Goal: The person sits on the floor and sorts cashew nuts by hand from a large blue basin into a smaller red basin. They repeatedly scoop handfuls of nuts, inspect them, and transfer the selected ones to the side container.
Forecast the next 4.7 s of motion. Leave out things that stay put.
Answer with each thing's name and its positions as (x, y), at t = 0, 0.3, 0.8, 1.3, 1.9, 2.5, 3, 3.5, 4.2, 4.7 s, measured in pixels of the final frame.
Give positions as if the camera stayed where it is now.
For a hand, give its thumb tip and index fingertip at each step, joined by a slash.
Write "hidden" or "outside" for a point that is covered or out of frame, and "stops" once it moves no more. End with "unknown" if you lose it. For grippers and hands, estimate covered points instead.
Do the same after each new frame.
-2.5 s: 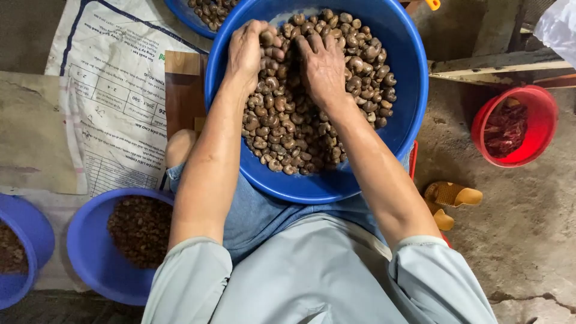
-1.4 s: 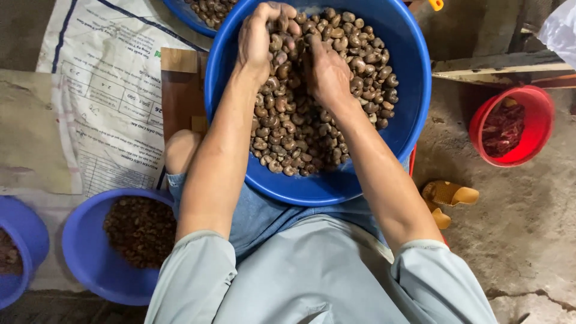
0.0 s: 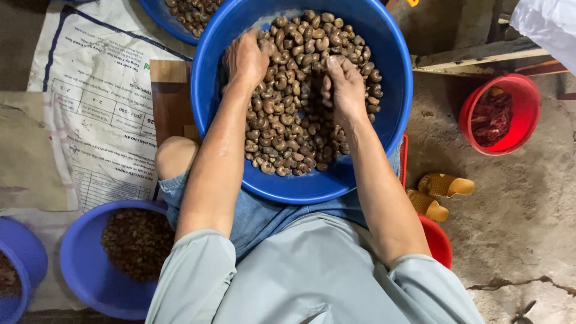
left hand: (263, 47)/(262, 36) (253, 28)/(265, 53) (287, 71)/(277, 41) (283, 51)/(290, 31) (285, 69)/(284, 50) (283, 52)/(279, 53) (283, 35)/(285, 48) (282, 53)/(290, 47) (293, 62)/(296, 57) (313, 91)/(314, 82)
right hand: (332, 59)/(328, 67) (320, 57)/(317, 55) (312, 48)/(322, 31) (310, 65)/(308, 54) (311, 47)/(315, 49) (302, 50)/(298, 43) (305, 93)/(309, 83) (322, 73)/(325, 55) (337, 49)/(349, 27) (374, 63)/(366, 80)

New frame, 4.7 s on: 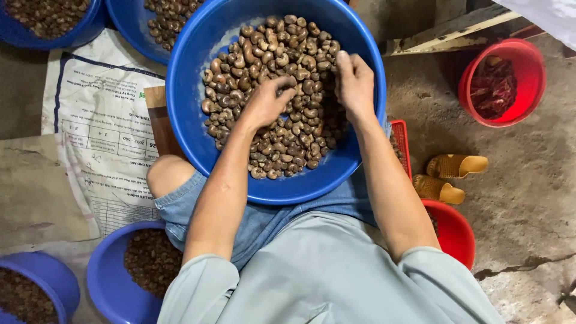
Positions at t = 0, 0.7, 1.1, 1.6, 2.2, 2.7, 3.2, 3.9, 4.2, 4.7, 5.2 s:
handful of cashew nuts: hidden hidden hidden (389, 97) (402, 105) (373, 96) (320, 84) (303, 107) (400, 131) (424, 223) hidden
left hand: (292, 93)/(293, 83) (288, 91)/(285, 80) (289, 91)/(285, 80) (297, 89)/(299, 84) (348, 76)/(345, 67) (305, 111)/(297, 98) (264, 82)/(270, 78) (289, 98)/(293, 85) (266, 92)/(271, 87) (262, 92)/(267, 88) (225, 84)/(224, 79)
right hand: (343, 54)/(340, 72) (332, 64)/(333, 50) (320, 49)/(327, 37) (408, 76)/(387, 78) (417, 83)/(400, 93) (379, 82)/(372, 79) (315, 74)/(317, 68) (310, 77)/(313, 108) (421, 104)/(394, 110) (438, 210)/(431, 213) (424, 189)/(430, 191)

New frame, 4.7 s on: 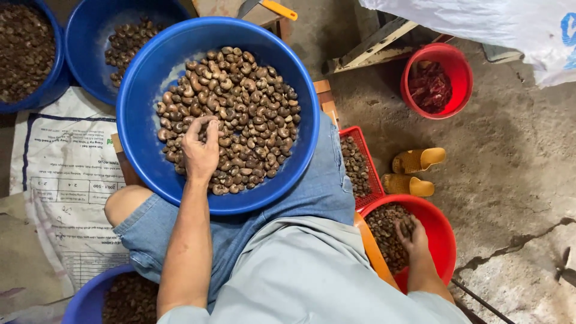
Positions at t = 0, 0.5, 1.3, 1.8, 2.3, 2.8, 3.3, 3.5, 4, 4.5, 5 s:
handful of cashew nuts: hidden hidden hidden hidden hidden hidden (260, 128) (258, 142) (259, 144) (260, 146) hidden
left hand: (213, 125)/(218, 121) (177, 123)/(176, 119) (171, 130)/(168, 119) (175, 145)/(177, 129) (198, 138)/(193, 137) (182, 134)/(187, 150) (221, 177)/(214, 179) (216, 173)/(217, 174) (198, 130)/(209, 142) (208, 171)/(211, 174) (223, 171)/(218, 175)
right hand: (414, 213)/(409, 217) (398, 195)/(405, 196) (207, 188)/(191, 170) (230, 153)/(217, 127) (234, 146)/(228, 130) (219, 149)/(223, 140) (262, 104)/(257, 114) (245, 121)/(251, 131) (240, 173)/(243, 166) (255, 132)/(249, 134) (246, 140)/(252, 147)

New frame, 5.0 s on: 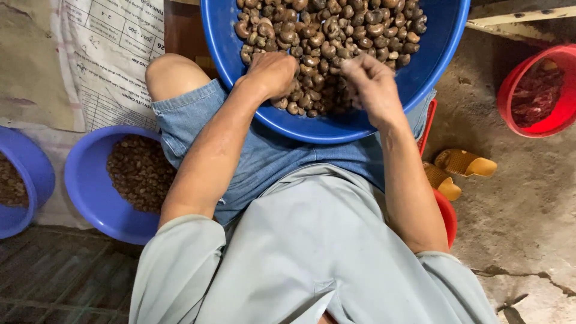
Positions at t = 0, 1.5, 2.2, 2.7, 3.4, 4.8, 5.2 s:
handful of cashew nuts: hidden (320, 75) (355, 88) (325, 82) (288, 74) (426, 192) (404, 217)
left hand: (285, 85)/(281, 86) (279, 103)/(270, 93) (293, 98)/(280, 94) (284, 5)/(306, 23) (277, 1)/(281, 7) (310, 34)/(315, 35) (280, 52)/(280, 44)
right hand: (346, 63)/(347, 75) (330, 49)/(321, 59) (355, 57)/(346, 62) (295, 98)/(291, 87) (291, 60)/(289, 67) (436, 176)/(428, 181) (403, 214)/(404, 209)

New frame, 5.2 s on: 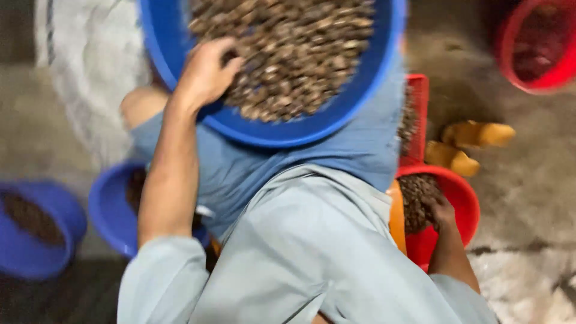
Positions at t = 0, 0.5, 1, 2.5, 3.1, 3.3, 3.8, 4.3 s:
handful of cashew nuts: hidden hidden hidden (204, 49) (208, 59) (208, 53) (208, 54) (222, 51)
left hand: (237, 63)/(236, 57) (231, 88)/(235, 97) (231, 59)/(243, 54) (195, 23)/(204, 27) (203, 25)/(208, 34) (200, 29)/(212, 26) (201, 45)/(213, 27) (215, 69)/(217, 72)
right hand: (426, 197)/(427, 191) (439, 108)/(449, 96) (277, 103)/(273, 93) (229, 79)/(219, 60) (215, 83)/(226, 84) (243, 55)/(248, 55) (255, 74)/(244, 57) (269, 61)/(263, 56)

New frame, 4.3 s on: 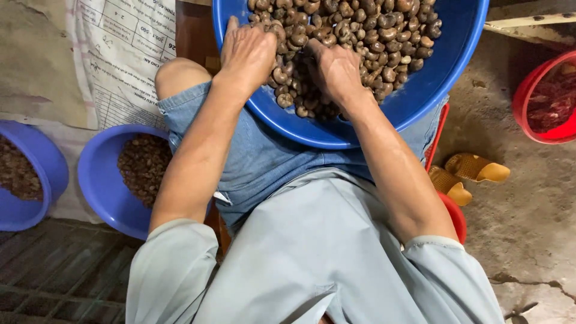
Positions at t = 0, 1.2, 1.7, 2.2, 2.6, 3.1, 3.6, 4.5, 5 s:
handful of cashew nuts: (273, 36) (256, 27) (252, 22) hidden hidden hidden (260, 29) (266, 36) (270, 39)
left hand: (260, 53)/(261, 57) outside/(267, 5) outside/(261, 3) (260, 32)/(263, 42) (267, 31)/(269, 38) outside outside/(272, 3) (263, 55)/(267, 58) (281, 12)/(291, 2)
right hand: (317, 60)/(312, 53) (311, 10)/(292, 20) (266, 43)/(272, 55) (365, 11)/(343, 31) (318, 47)/(312, 47) (276, 82)/(277, 66) (273, 86)/(278, 58) (315, 64)/(316, 55) (309, 60)/(311, 79)

